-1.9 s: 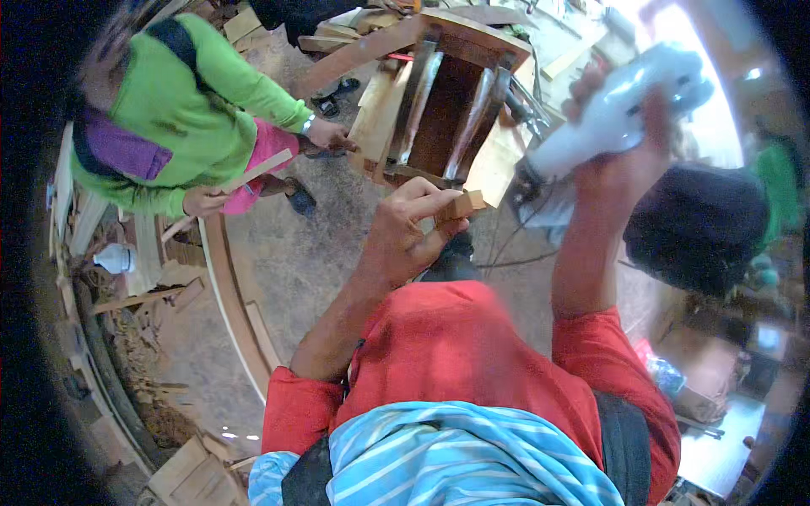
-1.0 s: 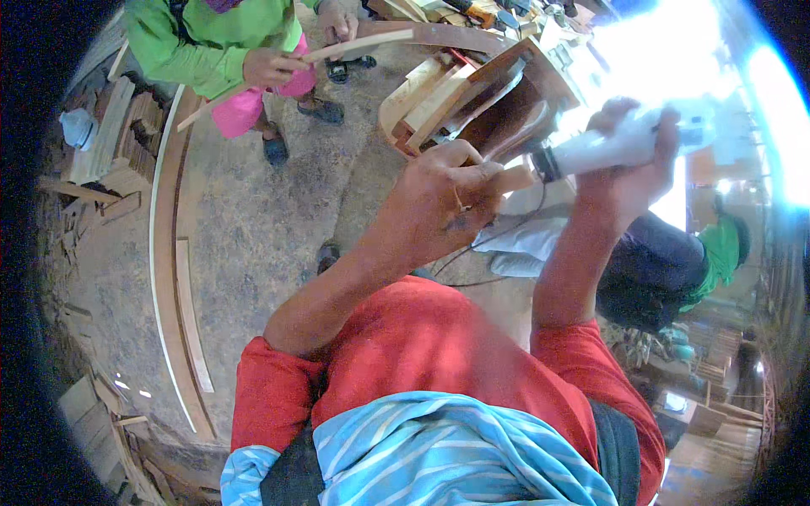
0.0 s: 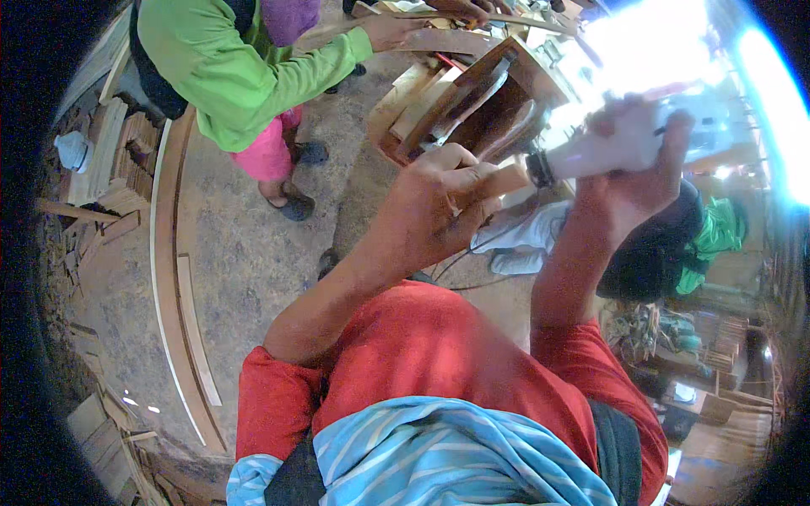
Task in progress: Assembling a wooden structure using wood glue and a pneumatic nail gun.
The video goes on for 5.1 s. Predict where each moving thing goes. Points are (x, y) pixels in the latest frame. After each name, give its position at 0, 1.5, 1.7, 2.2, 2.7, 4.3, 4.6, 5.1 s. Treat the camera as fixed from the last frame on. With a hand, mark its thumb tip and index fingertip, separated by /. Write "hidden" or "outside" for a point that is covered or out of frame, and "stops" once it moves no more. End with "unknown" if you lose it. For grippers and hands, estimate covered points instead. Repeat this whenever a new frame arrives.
plastic bottle of white glue: (615, 144) (580, 342) (592, 332) (607, 328) (621, 310) (507, 322) (522, 336) (542, 345)
small wooden block: (499, 183) (428, 251) (454, 266) (495, 291) (506, 282) (410, 194) (436, 212) (444, 232)
left hand: (491, 206)/(510, 174) (416, 267)/(428, 249) (435, 273)/(454, 255) (475, 297)/(495, 282) (479, 283)/(493, 281) (407, 182)/(405, 189) (435, 202)/(431, 209) (436, 223)/(445, 227)
right hand: (682, 123)/(638, 94) (605, 352)/(601, 327) (632, 351)/(624, 313) (661, 353)/(647, 312) (676, 333)/(661, 290) (545, 364)/(547, 322) (553, 383)/(563, 340) (579, 391)/(586, 344)

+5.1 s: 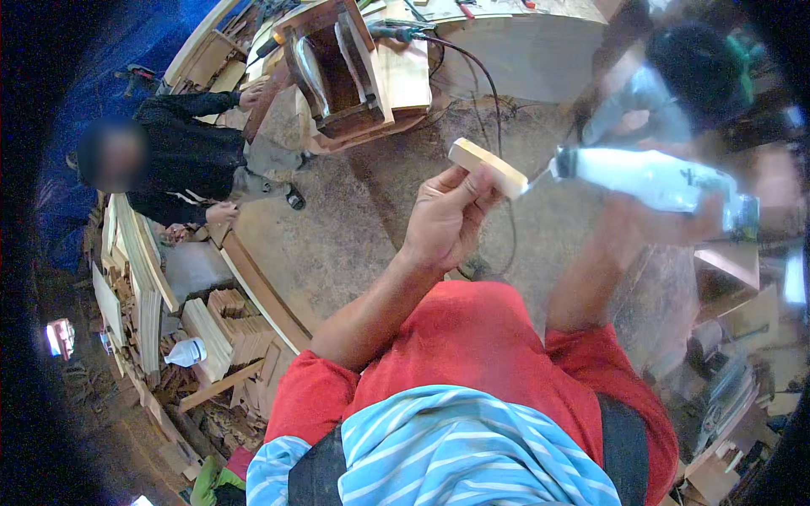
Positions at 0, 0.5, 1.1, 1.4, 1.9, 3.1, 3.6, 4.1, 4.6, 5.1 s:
plastic bottle of white glue: (651, 180) (627, 141) (626, 164) (609, 141) (616, 125) (563, 78) (572, 134) (589, 82) (592, 50) (611, 5)
small wooden block: (489, 168) (498, 176) (488, 159) (491, 167) (494, 173) (338, 331) (332, 473) (332, 392) (383, 355) (459, 229)
left hand: (474, 169)/(486, 163) (500, 183)/(510, 181) (487, 165)/(499, 167) (493, 174)/(505, 177) (494, 178)/(505, 180) (337, 331)/(340, 312) (336, 466)/(329, 449) (329, 422)/(325, 405) (381, 377)/(379, 349) (461, 233)/(422, 215)
right hand: (714, 196)/(683, 145) (695, 146)/(654, 101) (674, 161)/(641, 124) (672, 141)/(637, 107) (677, 123)/(638, 89) (574, 75)/(567, 73) (566, 124)/(538, 123) (566, 114)/(542, 117) (579, 56)/(570, 54) (616, 70)/(614, 56)

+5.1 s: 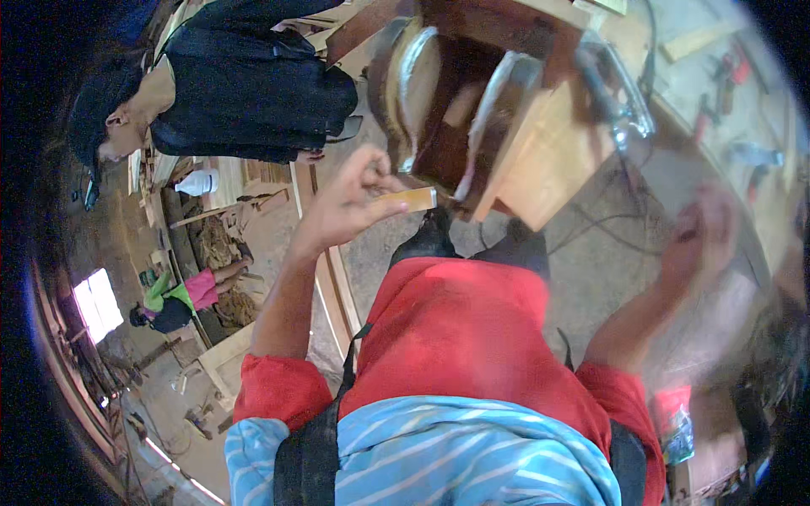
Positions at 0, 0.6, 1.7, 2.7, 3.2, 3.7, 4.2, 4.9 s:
small wooden block: (405, 201) (543, 167) (604, 157) (609, 148) (611, 142) (611, 129) (616, 124) (619, 135)
left hand: (403, 206)/(388, 174) (517, 176)/(516, 150) (438, 169)/(442, 137) (593, 144)/(618, 124) (589, 147)/(605, 121) (589, 133)/(596, 121) (602, 132)/(608, 121) (601, 139)/(600, 130)
right hand: (690, 198)/(702, 187) (568, 182)/(567, 168) (633, 164)/(633, 163) (622, 158)/(632, 157) (587, 186)/(609, 161) (586, 175)/(611, 152) (596, 170)/(619, 142) (601, 182)/(631, 148)

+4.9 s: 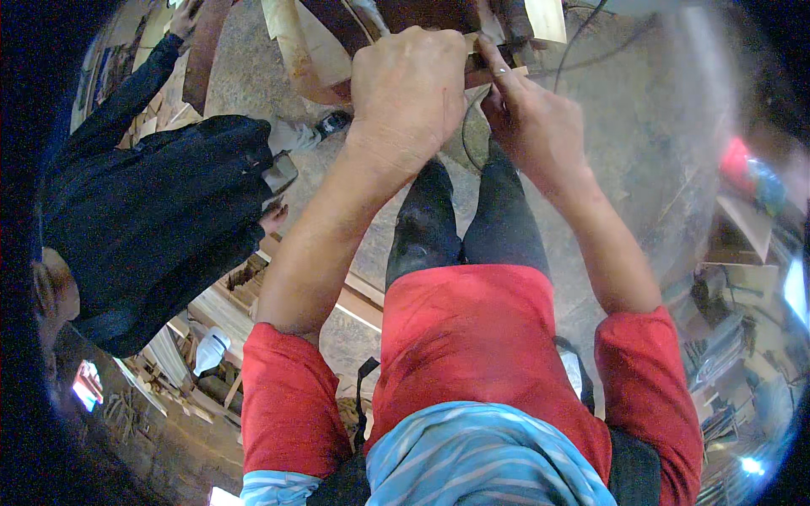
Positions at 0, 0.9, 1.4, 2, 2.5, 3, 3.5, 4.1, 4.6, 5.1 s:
small wooden block: (463, 46) (461, 46) (471, 50) (488, 54) (501, 58) (517, 12) (495, 26) (482, 38) (487, 42) (493, 48)
left hand: (451, 68)/(442, 61) (444, 75)/(441, 61) (484, 81)/(476, 74) (520, 79)/(512, 64) (522, 83)/(515, 60) (538, 47)/(530, 14) (475, 79)/(464, 44) (453, 88)/(450, 48) (514, 64)/(499, 51) (502, 100)/(480, 55)
right hand: (495, 100)/(485, 44) (495, 107)/(489, 52) (518, 102)/(509, 49) (551, 97)/(542, 46) (550, 77)/(531, 47) (567, 39)/(547, 12) (539, 51)/(533, 26) (525, 61)/(507, 29) (537, 55)/(514, 31) (537, 69)/(515, 41)

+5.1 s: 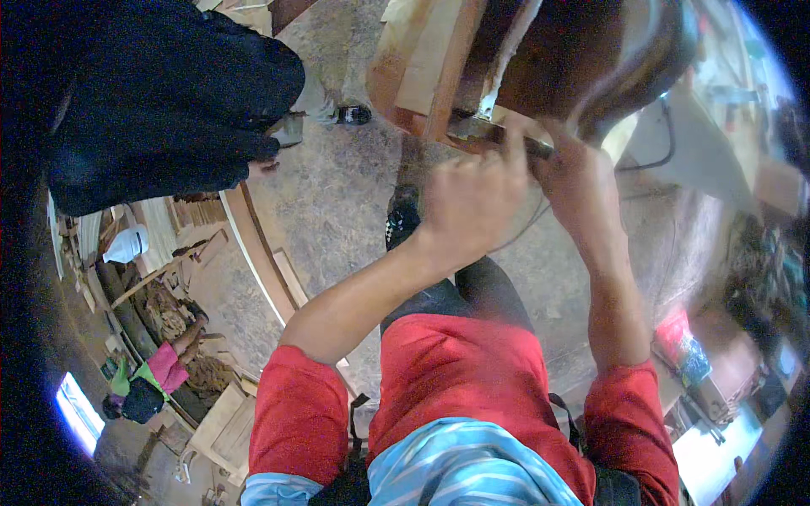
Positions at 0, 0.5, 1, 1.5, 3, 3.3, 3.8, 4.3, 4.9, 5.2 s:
small wooden block: (523, 123) (497, 123) (493, 126) (517, 122) (530, 117) (509, 113) (504, 115) (497, 117) (503, 120) (511, 122)
left hand: (501, 169)/(508, 122) (444, 171)/(453, 123) (441, 168)/(458, 119) (484, 139)/(479, 132) (505, 128)/(498, 116) (482, 122)/(477, 110) (485, 126)/(483, 117) (473, 131)/(470, 117) (444, 152)/(465, 116) (439, 158)/(480, 120)
right hand: (547, 160)/(545, 128) (523, 166)/(526, 129) (518, 170)/(525, 140) (541, 163)/(540, 119) (546, 187)/(554, 140) (537, 160)/(540, 116) (539, 164)/(537, 120) (523, 149)/(522, 134) (536, 157)/(538, 135) (536, 162)/(540, 133)

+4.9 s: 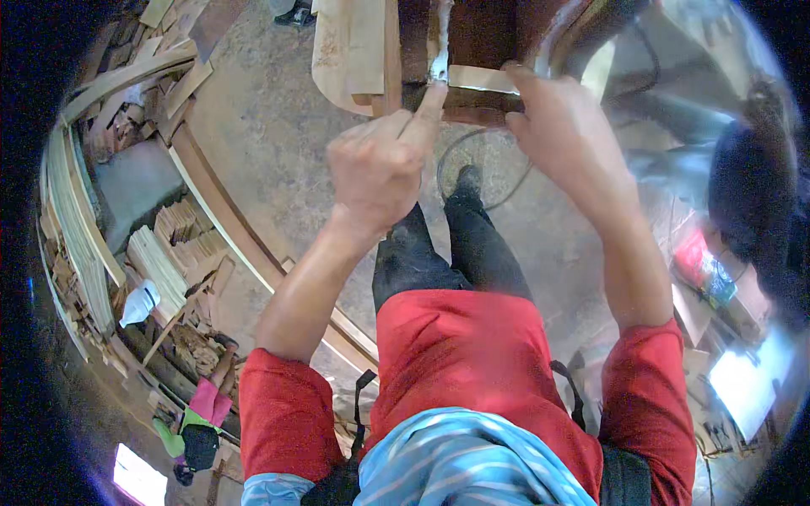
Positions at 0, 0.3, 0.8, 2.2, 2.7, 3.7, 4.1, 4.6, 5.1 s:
small wooden block: (482, 78) (490, 78) (485, 78) (485, 72) (484, 72) (463, 72) (454, 69) (424, 69) (392, 81)
left hand: (430, 123)/(443, 83) (427, 130)/(460, 84) (435, 125)/(460, 75) (459, 95)/(454, 75) (454, 95)/(449, 79) (444, 105)/(451, 73) (425, 99)/(434, 66) (397, 86)/(403, 68) (366, 100)/(372, 81)
right hand: (524, 109)/(521, 86) (526, 113)/(522, 83) (519, 113)/(516, 79) (526, 131)/(521, 86) (526, 105)/(511, 69) (493, 122)/(484, 83) (474, 123)/(465, 83) (437, 125)/(417, 89) (414, 129)/(397, 104)

